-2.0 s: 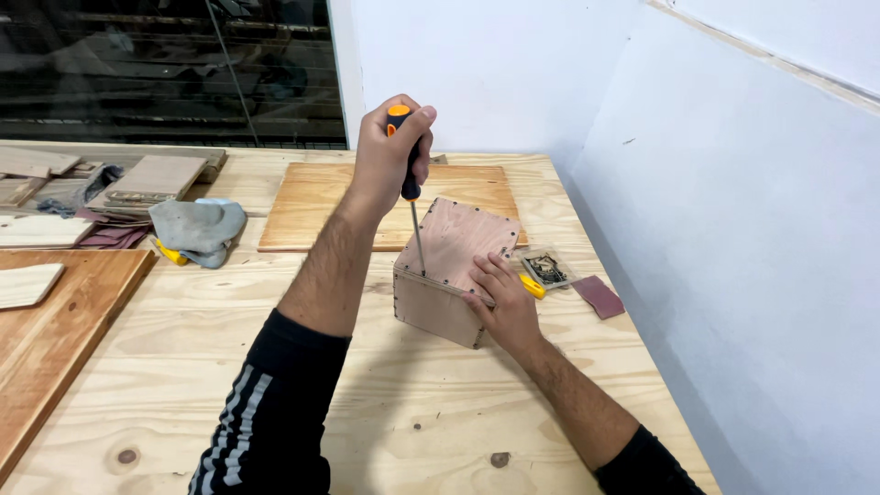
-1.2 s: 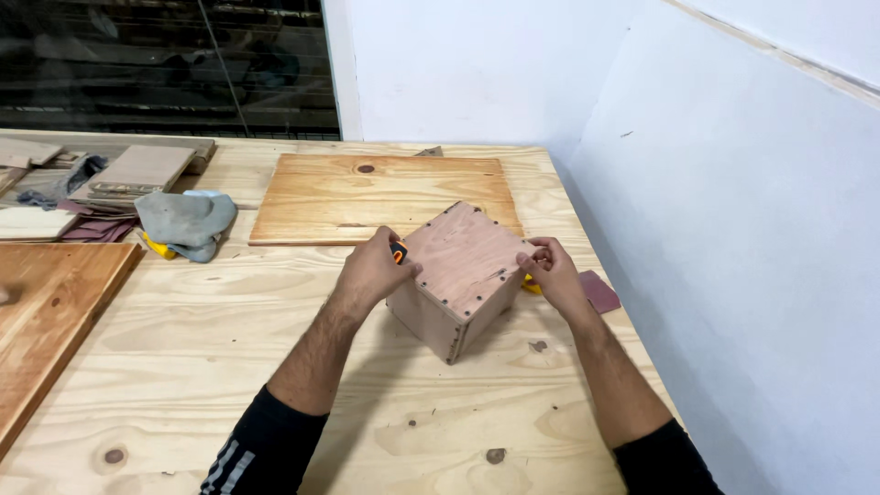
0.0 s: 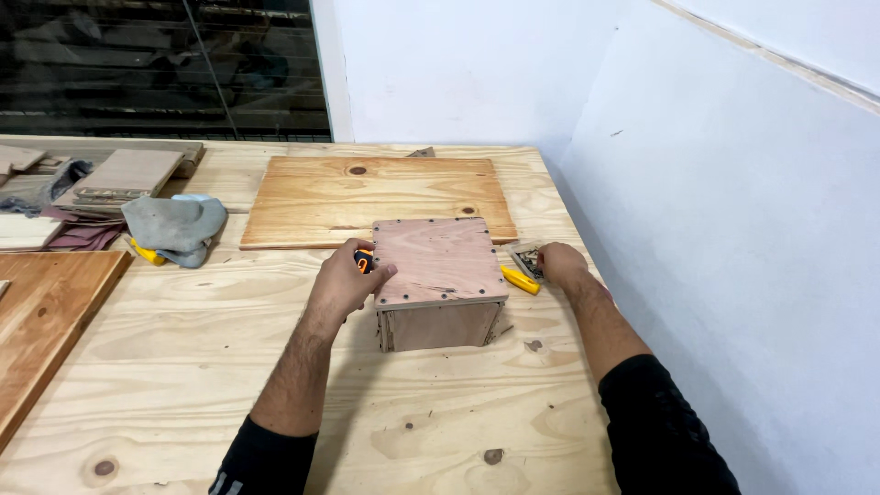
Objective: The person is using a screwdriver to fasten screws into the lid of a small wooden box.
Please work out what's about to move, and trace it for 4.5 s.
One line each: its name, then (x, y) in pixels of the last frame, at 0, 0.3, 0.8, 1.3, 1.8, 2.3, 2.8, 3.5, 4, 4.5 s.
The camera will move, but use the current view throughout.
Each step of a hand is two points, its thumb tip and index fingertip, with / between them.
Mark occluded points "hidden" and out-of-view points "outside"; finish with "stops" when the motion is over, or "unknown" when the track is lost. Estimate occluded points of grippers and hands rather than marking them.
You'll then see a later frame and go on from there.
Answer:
black and orange screwdriver: (363, 263) (362, 262) (363, 262) (362, 262) (362, 262) (387, 258) (408, 280) (498, 285) (512, 276) (511, 274)
small dark screw: hidden hidden hidden hidden hidden (475, 234) (438, 276) (417, 272) (428, 285) (428, 283)
left hand: (389, 271)/(371, 250) (386, 272)/(370, 250) (386, 269)/(370, 249) (386, 270)/(369, 250) (386, 270)/(368, 249) (412, 266)/(409, 256) (441, 285)/(440, 285) (415, 277)/(418, 261) (427, 291)/(432, 278) (428, 290)/(429, 277)
right hand: (542, 267)/(539, 266) (541, 265)/(543, 265) (537, 266)/(539, 265) (535, 252)/(536, 251) (544, 248)/(547, 247) (483, 233)/(477, 226) (445, 274)/(444, 273) (482, 310)/(481, 301) (501, 299)/(499, 290) (506, 295)/(501, 287)

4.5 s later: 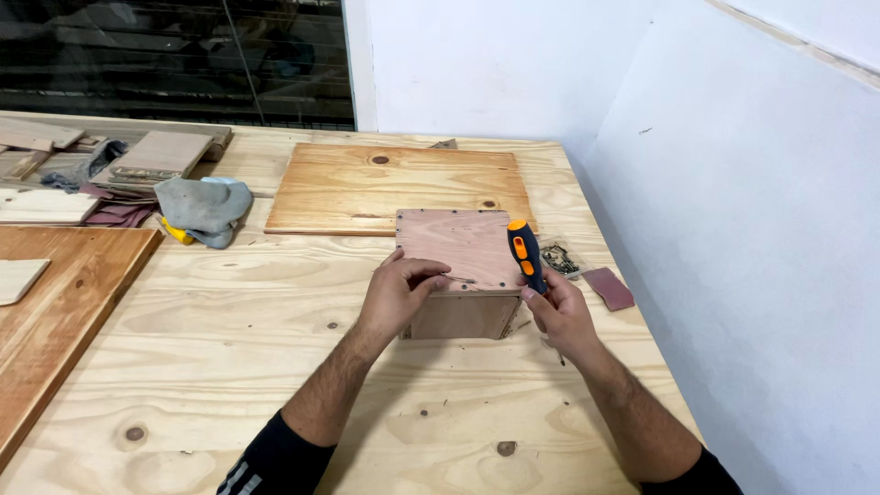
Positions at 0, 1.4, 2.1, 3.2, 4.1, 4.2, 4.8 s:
black and orange screwdriver: (531, 269) (499, 269) (500, 267) (483, 251) (480, 248) (468, 268) (499, 236)
right hand: (525, 291)/(520, 283) (503, 285)/(503, 270) (505, 284)/(504, 268) (493, 274)/(497, 259) (489, 272)/(499, 265) (481, 286)/(491, 276) (491, 257)/(506, 256)

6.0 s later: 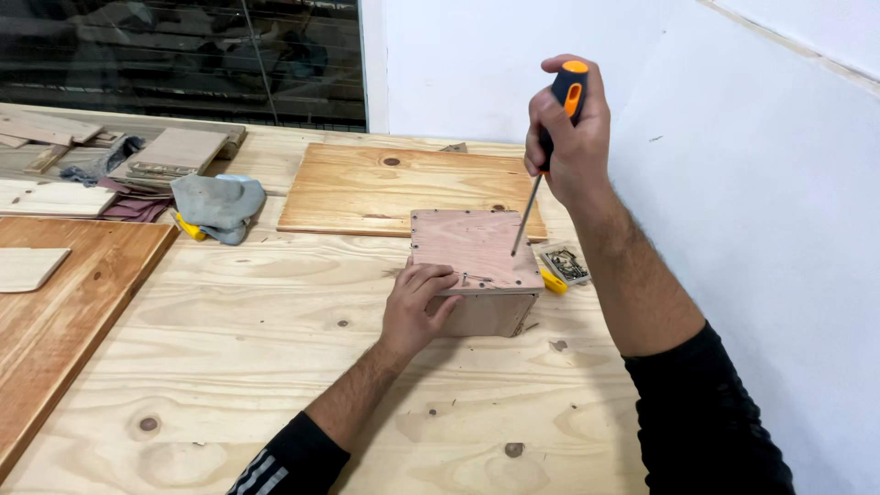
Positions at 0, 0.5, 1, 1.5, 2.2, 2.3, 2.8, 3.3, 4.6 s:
black and orange screwdriver: (550, 140) (514, 162) (511, 167) (503, 172) (491, 180) (494, 174) (500, 172) (497, 172) (489, 167)
right hand: (539, 97)/(545, 73) (543, 77)/(530, 84) (535, 85)/(523, 92) (521, 106)/(504, 119) (500, 92)/(476, 125) (498, 95)/(480, 108) (513, 84)/(490, 110) (500, 81)/(482, 109) (501, 51)/(487, 96)

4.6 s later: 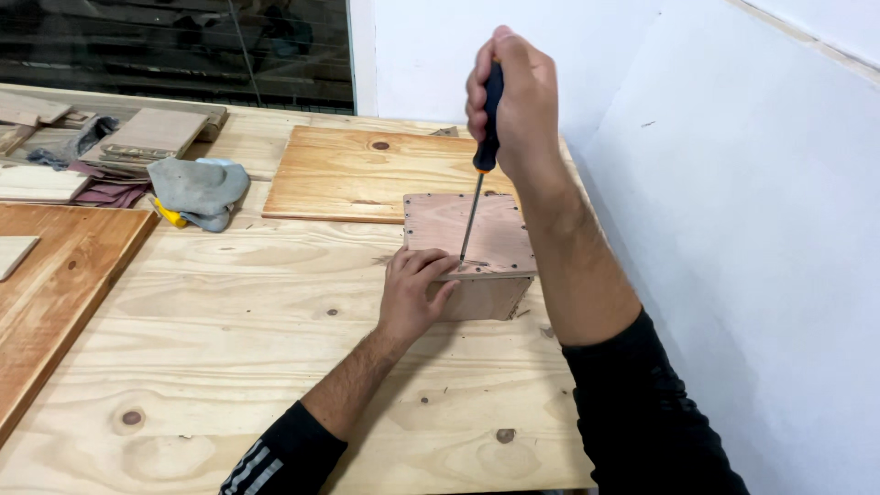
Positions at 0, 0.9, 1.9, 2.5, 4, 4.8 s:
black and orange screwdriver: (485, 154) (493, 158) (480, 173) (490, 167) stops
right hand: (499, 30)/(484, 78) (506, 63)/(491, 93) (494, 46)/(478, 105) (518, 33)/(500, 92) (490, 68)/(488, 101) (516, 45)/(497, 90)

